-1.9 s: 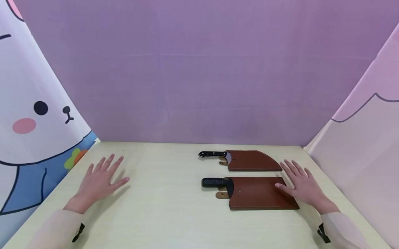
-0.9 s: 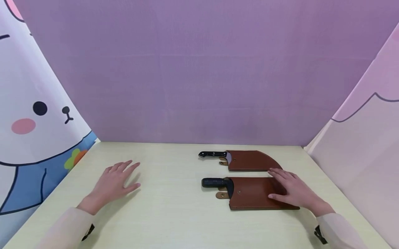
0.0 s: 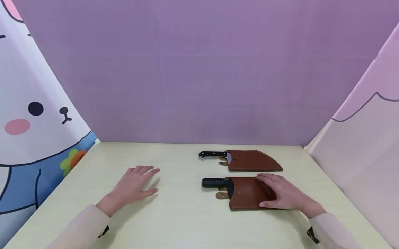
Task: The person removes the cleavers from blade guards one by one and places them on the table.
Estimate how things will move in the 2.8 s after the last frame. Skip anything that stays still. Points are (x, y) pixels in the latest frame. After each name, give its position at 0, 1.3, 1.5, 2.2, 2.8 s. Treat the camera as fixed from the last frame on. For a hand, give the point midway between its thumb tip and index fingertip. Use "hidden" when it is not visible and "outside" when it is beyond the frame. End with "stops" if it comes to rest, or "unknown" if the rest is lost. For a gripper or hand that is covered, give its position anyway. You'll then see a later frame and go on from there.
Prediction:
left hand: (157, 179) (189, 187) (194, 188) (207, 183) (215, 180)
right hand: (257, 191) (247, 194) stops

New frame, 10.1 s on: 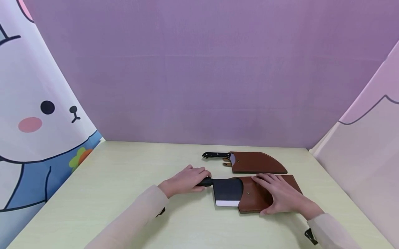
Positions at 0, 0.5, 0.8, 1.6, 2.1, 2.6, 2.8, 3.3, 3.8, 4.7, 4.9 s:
black-bladed rectangular cleaver: (223, 190) (222, 190) (221, 190) (220, 190) (220, 190) (218, 190) (217, 189) (215, 189) (210, 188) (197, 186) (191, 185)
rectangular brown leather blade guard: (264, 195) (266, 195) (266, 196) (269, 196) (271, 196) (273, 195) (275, 195) (277, 195) (278, 194) (274, 194) (271, 194)
left hand: (207, 183) (205, 183) (203, 184) (199, 184) (197, 184) (195, 183) (194, 183) (190, 182) (186, 182) (172, 180) (167, 180)
right hand: (255, 196) (257, 196) (257, 196) (261, 196) (263, 196) (265, 196) (266, 196) (268, 195) (270, 195) (267, 195) (264, 195)

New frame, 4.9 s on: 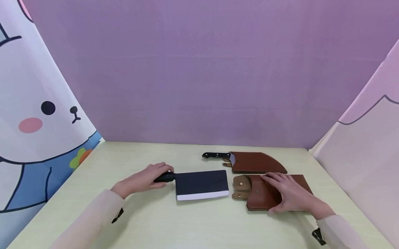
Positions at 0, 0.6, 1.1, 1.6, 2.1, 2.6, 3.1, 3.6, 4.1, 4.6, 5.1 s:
black-bladed rectangular cleaver: (193, 185) (184, 185) (180, 187) (179, 189) (179, 189) (179, 190) (178, 190) (183, 189) stops
rectangular brown leather blade guard: (271, 193) (265, 194) (261, 195) stops
left hand: (169, 180) (159, 181) (154, 184) (153, 185) (153, 185) (154, 186) (154, 186) (156, 182) (169, 181) (183, 177) (197, 169)
right hand: (264, 194) (258, 194) (253, 195) stops

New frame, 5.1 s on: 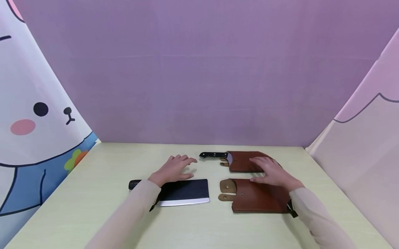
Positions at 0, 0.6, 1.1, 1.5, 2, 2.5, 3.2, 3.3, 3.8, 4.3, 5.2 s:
left hand: (194, 170) (202, 159) (204, 156) stops
right hand: (249, 170) (248, 165) (247, 162) (247, 161) (246, 163) (246, 163) (244, 162) stops

